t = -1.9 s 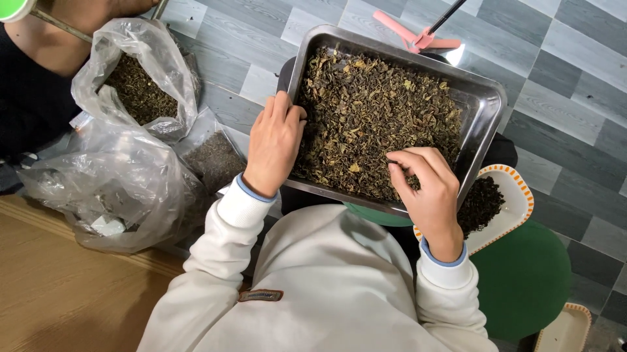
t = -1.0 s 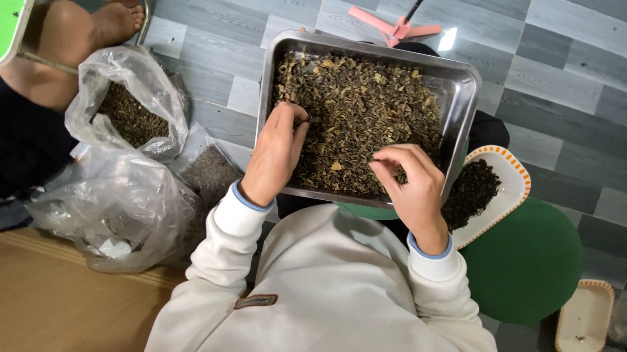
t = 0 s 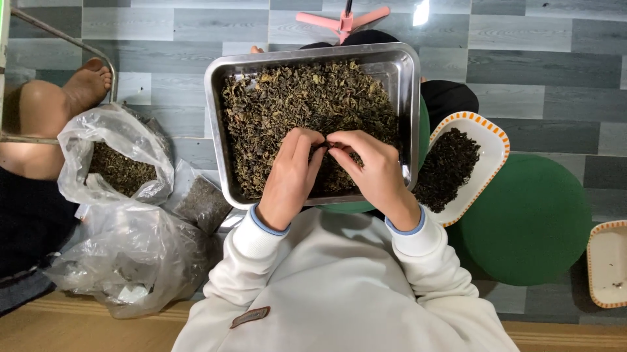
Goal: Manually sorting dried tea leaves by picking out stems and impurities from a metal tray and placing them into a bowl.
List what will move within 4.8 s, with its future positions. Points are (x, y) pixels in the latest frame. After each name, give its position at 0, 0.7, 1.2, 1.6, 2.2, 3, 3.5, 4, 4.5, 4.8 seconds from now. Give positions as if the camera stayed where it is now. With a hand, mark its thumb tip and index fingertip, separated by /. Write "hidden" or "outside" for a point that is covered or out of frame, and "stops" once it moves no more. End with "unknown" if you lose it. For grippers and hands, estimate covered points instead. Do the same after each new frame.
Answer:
left hand: (320, 148)/(322, 143) (319, 181)/(312, 174) (259, 166)/(243, 154) (263, 151)/(253, 136) (261, 152)/(260, 140) (253, 159)/(249, 159) (250, 124)/(245, 110) (246, 124)/(238, 124) (259, 142)/(254, 128) (259, 138)/(256, 127)
right hand: (336, 145)/(329, 136) (435, 157)/(429, 152) (457, 168)/(455, 159) (409, 142)/(406, 136) (289, 152)/(288, 142) (313, 144)/(311, 144) (448, 164)/(446, 168) (458, 169)/(457, 166) (448, 167)/(447, 164) (443, 167)/(442, 164)

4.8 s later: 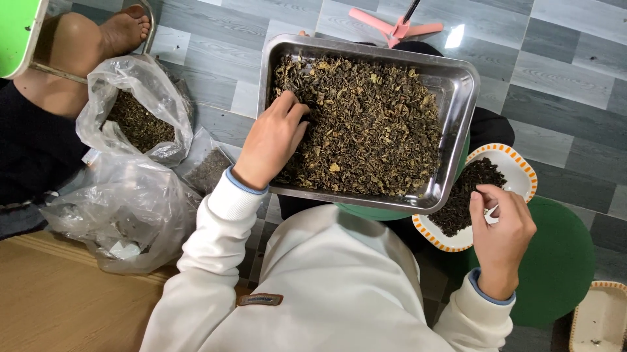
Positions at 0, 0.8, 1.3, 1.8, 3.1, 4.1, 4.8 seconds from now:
small dark tea leaf with stem: hidden (340, 141) (349, 146) (387, 158) hidden hidden hidden
left hand: (305, 124)/(306, 112) (335, 147)/(339, 136) (341, 151)/(345, 144) (339, 155)/(341, 153) (311, 78)/(310, 78) (286, 151)/(286, 144) (287, 148)/(287, 144)
right hand: (479, 193)/(480, 190) (344, 146)/(343, 140) (351, 149)/(351, 144) (389, 161)/(389, 154) (484, 196)/(488, 191) (338, 72)/(343, 66) (333, 75)/(339, 75)

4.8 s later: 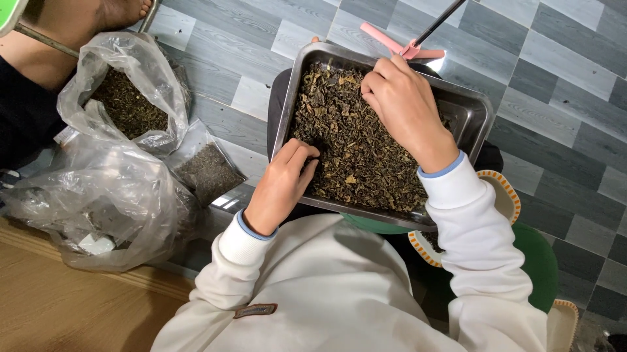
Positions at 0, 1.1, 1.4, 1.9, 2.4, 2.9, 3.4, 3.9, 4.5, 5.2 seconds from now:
thin dried tea stem: hidden hidden (358, 119) (393, 152) (419, 166) (439, 155) hidden hidden hidden hidden
left hand: (316, 161)/(317, 157) (316, 162)/(317, 158) (329, 156)/(336, 151) (392, 155)/(400, 149) (409, 166)/(415, 166) (396, 145)/(399, 147) (394, 151)/(399, 151) (423, 195)/(417, 180) (302, 155)/(296, 148) (311, 145)/(311, 140)
right hand: (363, 93)/(370, 94) (362, 100)/(365, 93) (364, 121)/(361, 116) (394, 156)/(396, 148) (425, 169)/(424, 161) (446, 155)/(444, 151) (418, 149)/(407, 137) (449, 157)/(439, 163) (477, 216)/(470, 220) (505, 220)/(498, 219)

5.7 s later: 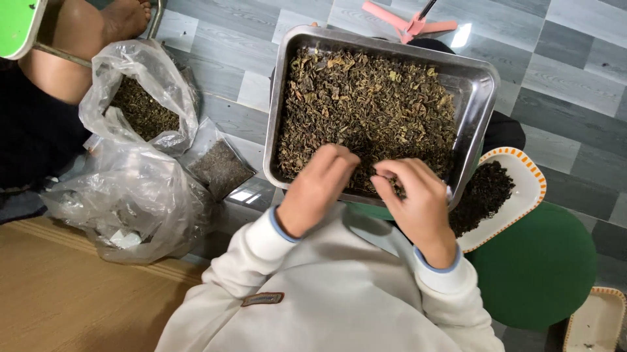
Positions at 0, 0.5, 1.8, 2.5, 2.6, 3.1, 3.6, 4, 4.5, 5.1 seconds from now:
dark curled tea leaf: hidden hidden hidden (509, 205) (517, 210) (443, 206) hidden hidden hidden hidden
left hand: (349, 164)/(359, 162) (367, 177)/(374, 175) (330, 154)/(339, 152) (406, 186)/(412, 185) (406, 187)/(413, 185) (433, 208)/(440, 203) (407, 200)/(382, 201) (325, 156)/(306, 145) (328, 144)/(321, 138) (286, 118)/(284, 108)
right hand: (375, 172)/(377, 166) (373, 172)/(376, 170) (505, 216)/(511, 213) (508, 206)/(513, 205) (515, 211)/(523, 208) (447, 210)/(447, 200) (526, 206)/(527, 206) (519, 172)/(520, 181) (439, 128)/(438, 114) (437, 125)/(434, 119)

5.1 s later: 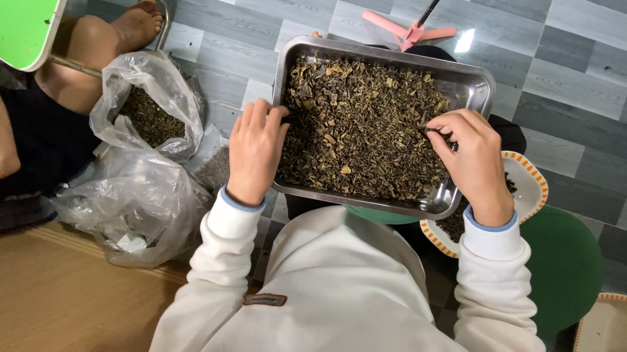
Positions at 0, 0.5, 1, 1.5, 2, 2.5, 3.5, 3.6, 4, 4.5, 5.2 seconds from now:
left hand: (285, 126)/(283, 116) (290, 125)/(284, 108) (295, 121)/(291, 114) (300, 131)/(300, 116) (296, 127)/(290, 126) (307, 127)/(298, 120) (307, 165)/(308, 162) (307, 167)/(308, 163) (316, 160)/(313, 158) (292, 111)/(305, 100) (300, 147)/(297, 149)
right hand: (432, 131)/(429, 125) (437, 126)/(434, 118) (445, 144)/(443, 142) (441, 158)/(440, 156) (439, 160)/(438, 158) (436, 160)/(434, 159) (309, 163)/(317, 160) (306, 163)/(315, 161) (356, 164)/(356, 166) (499, 211)/(498, 217) (401, 143)/(411, 136)

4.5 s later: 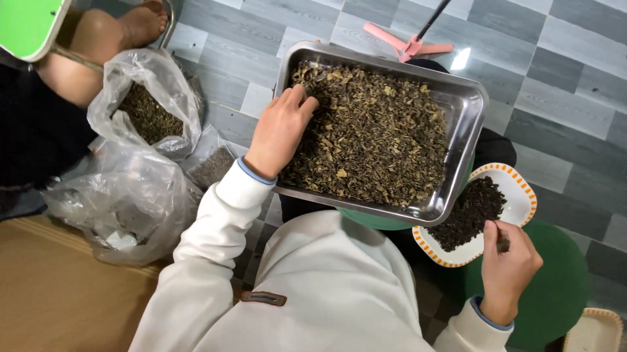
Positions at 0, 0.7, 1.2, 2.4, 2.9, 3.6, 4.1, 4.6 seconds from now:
left hand: (296, 116)/(309, 106) (302, 151)/(300, 153) (292, 150)/(287, 152) (296, 149)/(290, 149) (264, 137)/(257, 133) (269, 143)/(262, 136) (302, 169)/(287, 159) (287, 156)/(290, 162)
right hand: (492, 222)/(491, 228) (402, 151)/(411, 145) (328, 96)/(325, 91) (323, 103)/(329, 102) (301, 134)/(300, 128) (306, 147)/(309, 142) (311, 159)/(310, 152) (306, 157)/(306, 152)

